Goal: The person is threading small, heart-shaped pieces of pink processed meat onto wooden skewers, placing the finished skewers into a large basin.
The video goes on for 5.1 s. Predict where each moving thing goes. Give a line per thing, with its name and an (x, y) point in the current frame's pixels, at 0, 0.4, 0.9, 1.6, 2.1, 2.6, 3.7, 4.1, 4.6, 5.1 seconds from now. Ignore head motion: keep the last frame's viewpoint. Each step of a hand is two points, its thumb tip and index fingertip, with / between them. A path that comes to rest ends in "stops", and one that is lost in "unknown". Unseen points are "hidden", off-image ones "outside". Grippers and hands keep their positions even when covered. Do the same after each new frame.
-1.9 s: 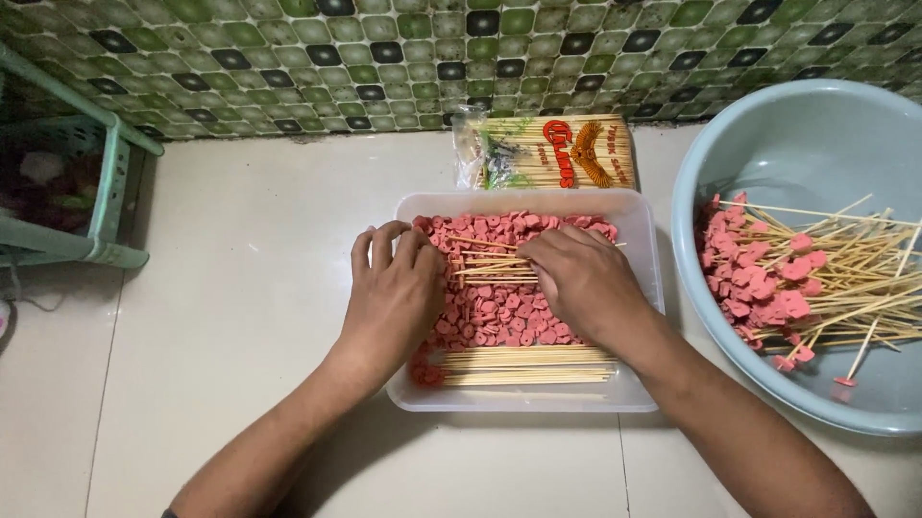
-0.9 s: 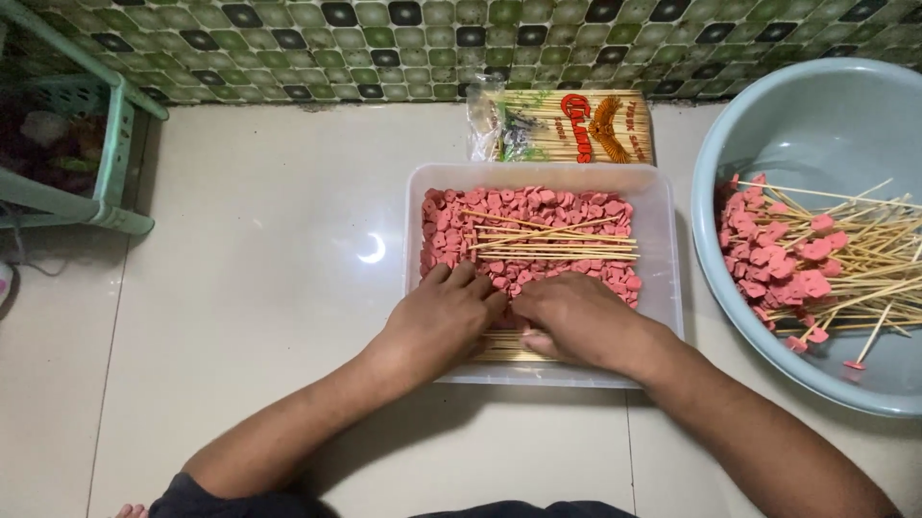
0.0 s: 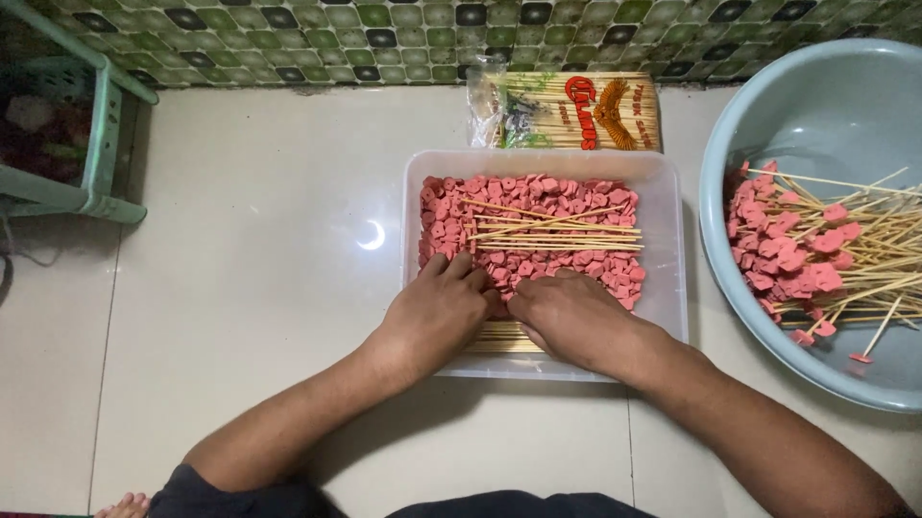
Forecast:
wooden skewer: hidden (562, 310) (581, 266) (607, 276) (612, 272) (613, 275) (602, 283) (579, 248) (552, 237) (553, 236)
pink meat piece: hidden hidden hidden hidden (497, 263) (504, 268) (496, 281) (469, 249) (465, 243) hidden
left hand: (469, 315)/(484, 303) (477, 308)/(489, 295) (459, 277)/(464, 265) (465, 292)/(479, 275) (488, 272)/(496, 254) (497, 277)/(498, 255) (479, 289)/(481, 278) (452, 254)/(453, 251) (448, 237)/(447, 237) (445, 257)/(452, 227)
right hand: (530, 327)/(527, 321) (529, 319)/(531, 307) (541, 275)/(541, 271) (532, 285)/(527, 281) (539, 271)/(529, 265) (536, 272)/(529, 266) (522, 287)/(515, 283) (539, 253)/(534, 244) (533, 242)/(521, 228) (534, 248)/(527, 226)

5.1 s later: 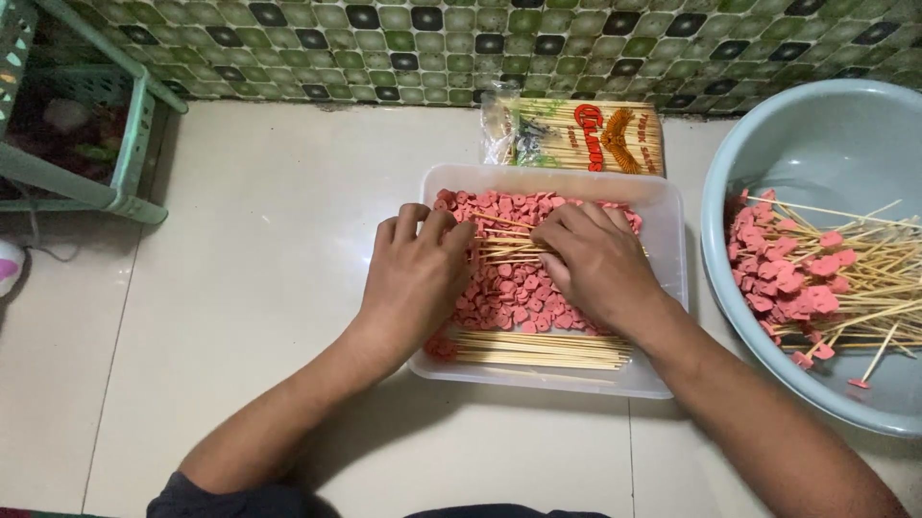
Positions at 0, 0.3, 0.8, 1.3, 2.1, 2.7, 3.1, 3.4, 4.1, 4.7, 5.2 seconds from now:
wooden skewer: hidden hidden hidden hidden hidden hidden hidden hidden (591, 297) (614, 304) (610, 305)
left hand: (457, 265)/(465, 237) (471, 281)/(487, 251) (475, 268)/(482, 244) (499, 315)/(497, 288) (466, 332)/(473, 321) (466, 325)/(471, 323) (467, 326)/(467, 322) (464, 320)/(465, 320) (490, 305)/(491, 287) (478, 302)/(485, 291) (485, 308)/(492, 300)
right hand: (543, 261)/(536, 240) (539, 271)/(534, 242) (547, 262)/(539, 237) (541, 326)/(533, 314) (541, 346)/(543, 338) (544, 345)/(548, 339) (546, 342)/(549, 339) (546, 342)/(549, 337) (531, 301)/(531, 296) (544, 299)/(544, 293) (542, 301)/(541, 294)

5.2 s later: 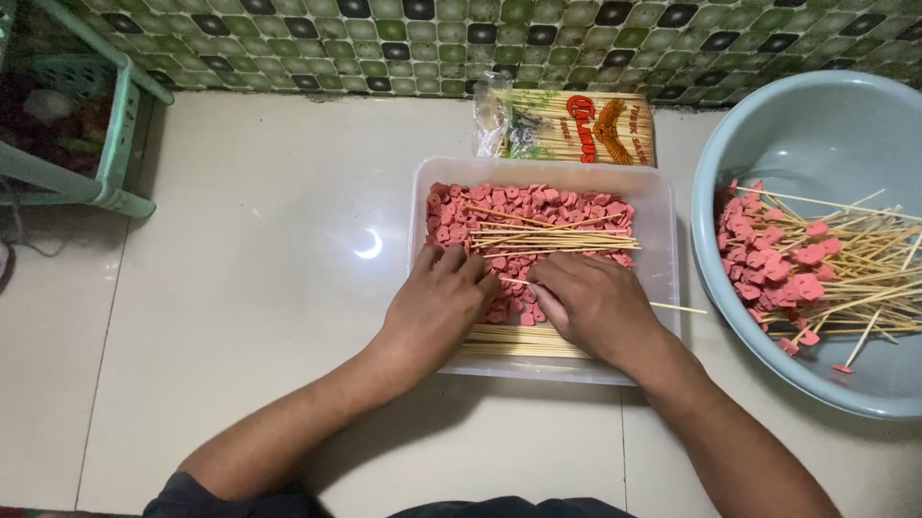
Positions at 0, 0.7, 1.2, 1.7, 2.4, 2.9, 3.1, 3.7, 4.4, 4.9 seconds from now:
wooden skewer: (602, 295) (597, 285) (595, 286) (598, 289) (597, 272) (594, 264) (595, 260) (558, 253) stops
pink meat piece: hidden (494, 256) (501, 261) (502, 265) (501, 268) (499, 261) (499, 266) (465, 250) hidden hidden
left hand: (479, 299)/(485, 291) (489, 269)/(487, 256) (494, 276)/(489, 261) (491, 277)/(493, 262) (495, 282)/(491, 267) (489, 269)/(489, 260) (488, 277)/(486, 264) (448, 243)/(451, 238) (480, 311)/(492, 302) (468, 333)/(474, 319)
right hand: (536, 291)/(534, 285) (544, 270)/(534, 266) (538, 273)/(529, 267) (537, 276)/(532, 270) (536, 277)/(528, 267) (543, 269)/(529, 261) (544, 271)/(528, 261) (562, 259)/(542, 256) (542, 286)/(535, 279) (518, 338)/(527, 330)

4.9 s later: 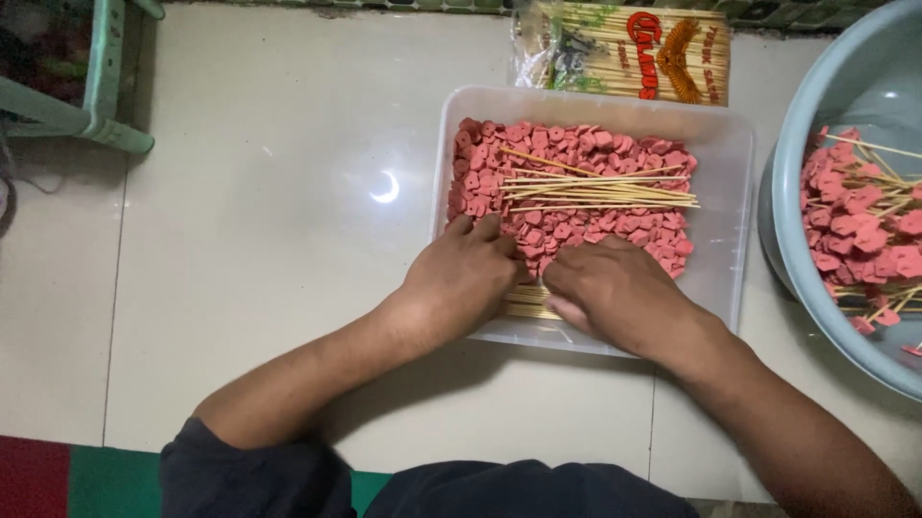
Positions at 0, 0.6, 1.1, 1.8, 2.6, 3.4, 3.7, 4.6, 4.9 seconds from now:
wooden skewer: hidden hidden (617, 266) (679, 260) (669, 258) (665, 256) (667, 258) (654, 255) (625, 216)
pink meat piece: hidden hidden hidden hidden (540, 217) (543, 219) (544, 222) (540, 237) (514, 202)
left hand: (497, 292)/(504, 276) (482, 275)/(492, 270) (517, 260)/(517, 239) (513, 250)/(529, 242) (531, 236)/(535, 221) (536, 229)/(532, 220) (530, 233)/(533, 221) (530, 247)/(534, 230) (496, 210)/(504, 198)
right hand: (551, 300)/(562, 291) (560, 303)/(566, 300) (555, 272)/(548, 261) (595, 243)/(586, 226) (597, 231)/(585, 224) (591, 236)/(581, 231) (592, 237)/(581, 232) (582, 248)/(575, 238) (602, 220)/(592, 211)

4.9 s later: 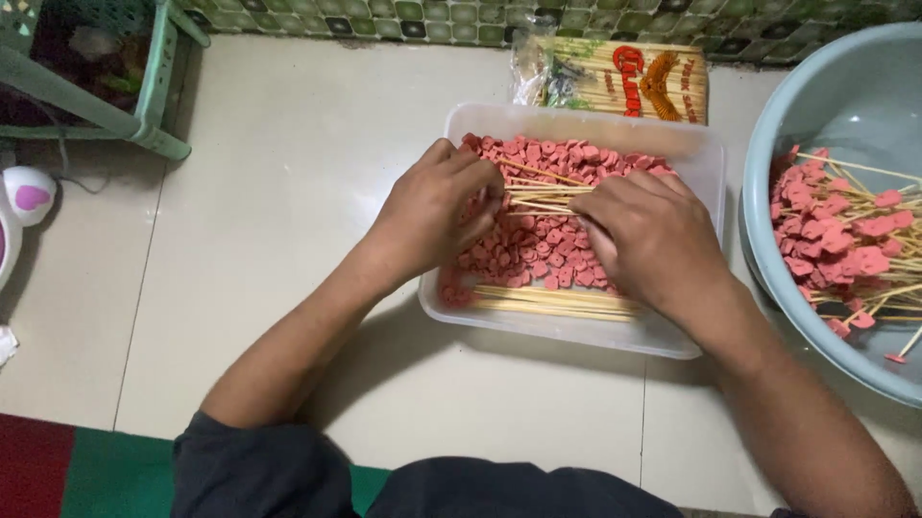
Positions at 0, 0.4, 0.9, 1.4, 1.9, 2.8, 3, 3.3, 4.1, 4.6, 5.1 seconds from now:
wooden skewer: (605, 216) (589, 203) (586, 193) (591, 195) (610, 204) (621, 182) (624, 178) (605, 181) (584, 179) stops
left hand: (489, 209)/(496, 198) (488, 199)/(492, 189) (487, 201)/(489, 190) (493, 197)/(492, 182) (518, 265)/(520, 245) (515, 248)/(531, 223) (509, 245)/(526, 210) (499, 235)/(514, 203) (503, 298)/(512, 279) (497, 290)/(506, 274) (502, 285)/(507, 261)
right hand: (585, 220)/(576, 212) (589, 206)/(574, 196) (605, 209)/(590, 189) (601, 207)/(595, 189) (572, 237)/(561, 219) (603, 198)/(591, 185) (605, 199)/(592, 180) (592, 210)/(579, 181) (571, 311)/(575, 301) (577, 303)/(583, 298) (580, 296)/(591, 295)

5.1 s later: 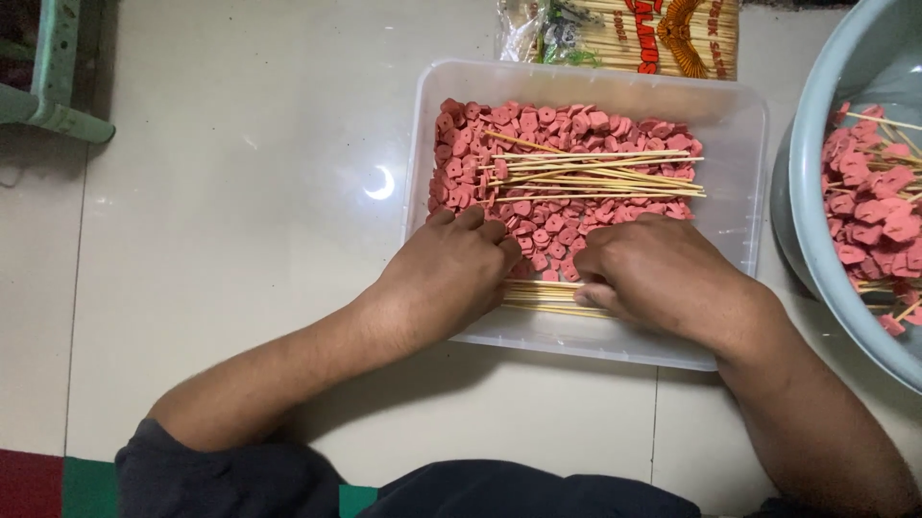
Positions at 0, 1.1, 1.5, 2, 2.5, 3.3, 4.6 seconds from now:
wooden skewer: hidden (663, 242) (675, 242) (683, 233) (674, 229) (671, 230) (663, 226)
left hand: (497, 284)/(502, 255) (529, 245)/(513, 237) (509, 263)/(513, 249) (494, 243)/(503, 226) (513, 200)/(513, 193) (512, 208)/(516, 200) (507, 199)/(508, 200)
right hand: (588, 294)/(600, 292) (561, 244)/(564, 243) (592, 246)/(601, 247) (606, 217)/(594, 210) (603, 205)/(593, 210) (599, 205)/(591, 213) (594, 207)/(583, 205)

